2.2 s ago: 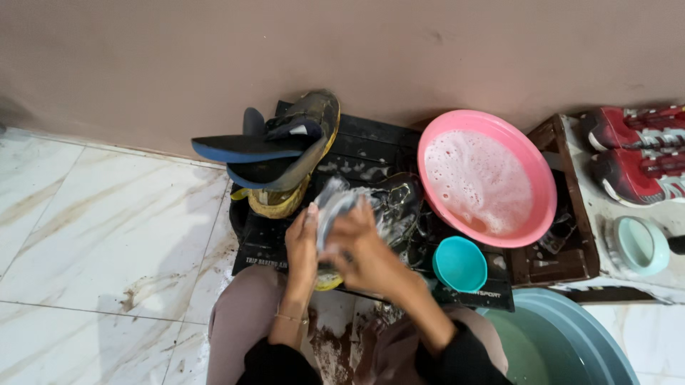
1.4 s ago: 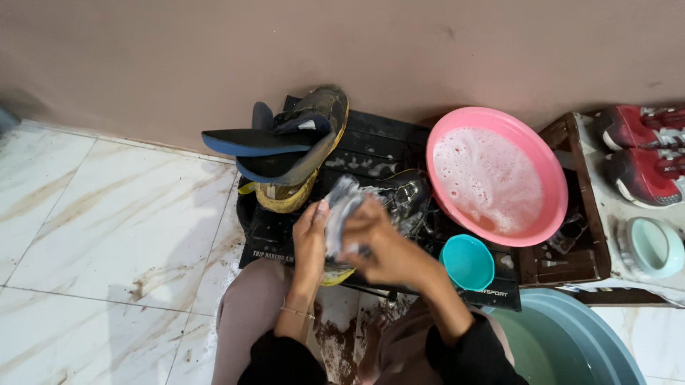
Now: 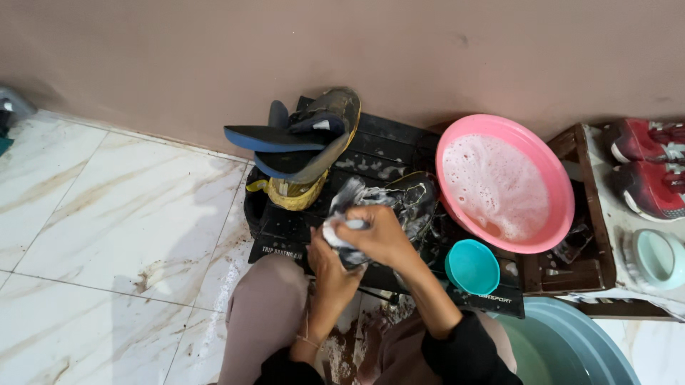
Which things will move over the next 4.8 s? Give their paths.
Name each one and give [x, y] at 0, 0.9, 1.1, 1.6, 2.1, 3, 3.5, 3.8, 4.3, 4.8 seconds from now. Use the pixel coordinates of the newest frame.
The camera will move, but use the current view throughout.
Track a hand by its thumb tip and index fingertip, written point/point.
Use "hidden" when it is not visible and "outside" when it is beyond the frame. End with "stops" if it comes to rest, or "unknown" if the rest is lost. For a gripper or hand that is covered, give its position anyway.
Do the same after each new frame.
small grey scrub brush: [341, 230] [350, 236] [344, 238] [353, 242] [349, 235] [422, 198] [415, 226] [402, 246] [383, 251] [369, 248]
left hand: [362, 264]/[327, 226] [361, 267]/[331, 229] [359, 263]/[329, 228] [360, 268]/[330, 228] [364, 264]/[329, 229] [372, 253]/[334, 220] [377, 242]/[394, 248] [387, 266]/[385, 273] [384, 269]/[382, 275] [388, 263]/[387, 259]
right hand: [336, 224]/[361, 237] [342, 229]/[372, 235] [334, 231]/[360, 245] [350, 235]/[372, 238] [342, 229]/[367, 239] [432, 182]/[446, 208] [404, 235]/[396, 228] [402, 230]/[393, 230] [379, 229]/[378, 243] [361, 249]/[357, 254]

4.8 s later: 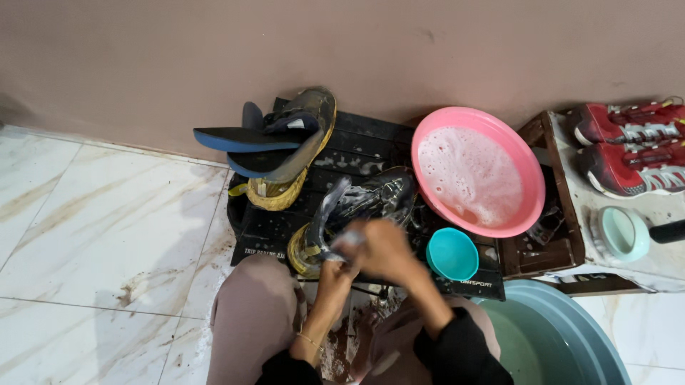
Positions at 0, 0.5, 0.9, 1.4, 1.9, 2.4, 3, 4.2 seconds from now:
small grey scrub brush: [347, 243] [357, 241] [364, 219] [344, 241] [365, 221] [342, 251] [362, 237] [370, 252]
left hand: [367, 256]/[366, 253] [367, 261]/[364, 260] [353, 272]/[355, 273] [350, 271]/[349, 266] [350, 270]/[348, 263] [355, 269]/[353, 258] [360, 268]/[355, 252] [366, 267]/[365, 256]
right hand: [339, 244]/[335, 249] [353, 242]/[361, 250] [354, 233]/[365, 231] [334, 258]/[338, 263] [357, 235]/[364, 231] [346, 264]/[336, 267] [363, 259]/[355, 249] [372, 258]/[375, 265]

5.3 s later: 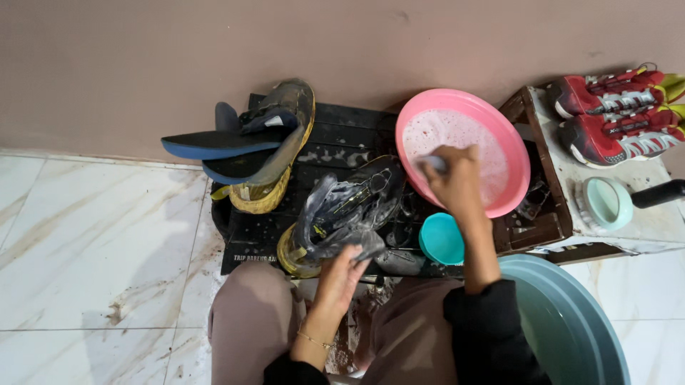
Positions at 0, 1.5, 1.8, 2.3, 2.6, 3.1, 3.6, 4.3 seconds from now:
small grey scrub brush: [431, 165] [330, 236] [357, 211] [353, 221] [356, 226] [360, 214] [335, 222] [340, 223]
left hand: [359, 248]/[359, 258] [354, 252]/[351, 239] [350, 260]/[347, 265] [356, 265]/[350, 248] [357, 265]/[352, 250] [356, 264]/[346, 248] [351, 261]/[349, 251] [354, 263]/[349, 240]
right hand: [421, 165]/[423, 165] [333, 243]/[325, 239] [353, 227]/[357, 222] [356, 232]/[338, 232] [345, 236]/[340, 240] [361, 225]/[362, 227] [324, 229]/[329, 233] [347, 231]/[329, 233]

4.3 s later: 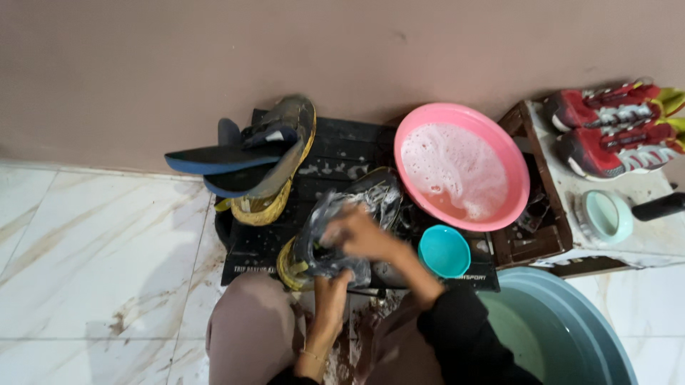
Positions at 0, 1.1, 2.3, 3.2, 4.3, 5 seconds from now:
small grey scrub brush: [337, 232] [343, 226] [359, 214] [449, 187] [342, 230] [332, 216]
left hand: [350, 273]/[346, 250] [352, 271]/[348, 252] [352, 269]/[351, 258] [333, 238]/[288, 231] [307, 218]/[293, 252] [301, 212]/[273, 228]
right hand: [344, 240]/[326, 242] [349, 243]/[331, 240] [357, 222]/[357, 219] [438, 184]/[445, 183] [332, 243]/[326, 243] [327, 221]/[328, 220]

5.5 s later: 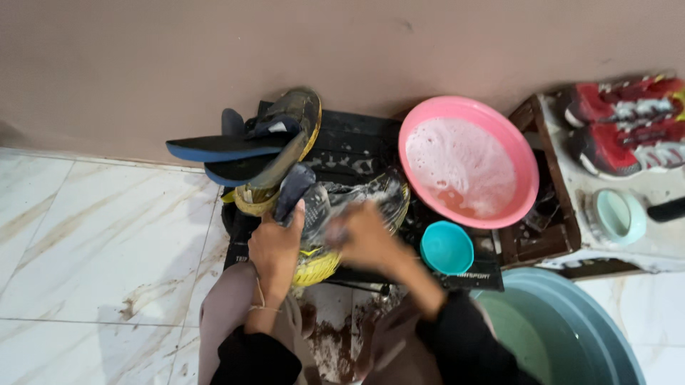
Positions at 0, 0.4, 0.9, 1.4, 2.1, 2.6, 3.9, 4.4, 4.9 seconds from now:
small grey scrub brush: [337, 229] [335, 239] [351, 240] [374, 228] [351, 266] [351, 259] [352, 263] [356, 252] [358, 252]
left hand: [295, 202]/[273, 213] [296, 202]/[276, 216] [294, 200]/[277, 218] [304, 201]/[289, 229] [308, 211]/[291, 246] [309, 206]/[292, 241] [321, 235]/[280, 234] [327, 234]/[289, 231] [330, 232]/[289, 230]
right hand: [325, 248]/[331, 242] [328, 261]/[329, 254] [332, 253]/[337, 252] [360, 239]/[371, 242] [337, 279]/[347, 277] [336, 266]/[344, 265] [339, 275]/[342, 263] [341, 260]/[344, 253] [346, 262]/[352, 253]

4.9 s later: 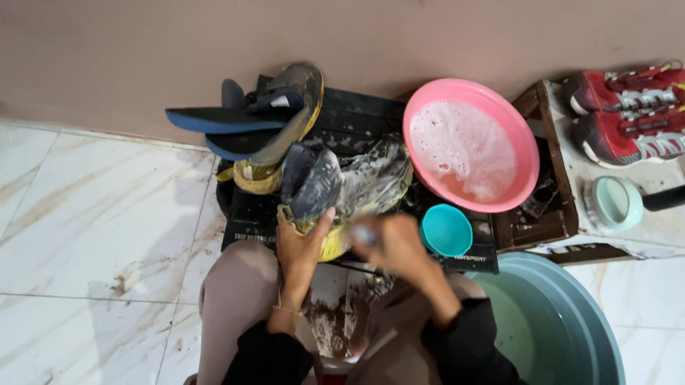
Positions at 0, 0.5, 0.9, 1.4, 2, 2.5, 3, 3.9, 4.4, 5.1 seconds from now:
small grey scrub brush: [363, 233] [355, 241] [334, 267] [337, 254] [333, 262] [368, 238] [382, 217] [384, 213] [390, 200] [388, 201]
left hand: [335, 212]/[290, 209] [334, 212]/[290, 207] [335, 212]/[293, 210] [337, 215]/[302, 215] [344, 203]/[309, 210] [346, 201]/[312, 200] [348, 206]/[318, 206] [333, 202]/[307, 214] [327, 199]/[310, 207] [333, 198]/[311, 207]
right hand: [350, 243]/[356, 234] [341, 248]/[351, 243] [324, 276]/[327, 268] [322, 265]/[325, 255] [309, 276]/[328, 280] [353, 243]/[358, 237] [369, 220]/[379, 214] [368, 234]/[370, 234] [379, 208]/[383, 206] [374, 215]/[381, 214]

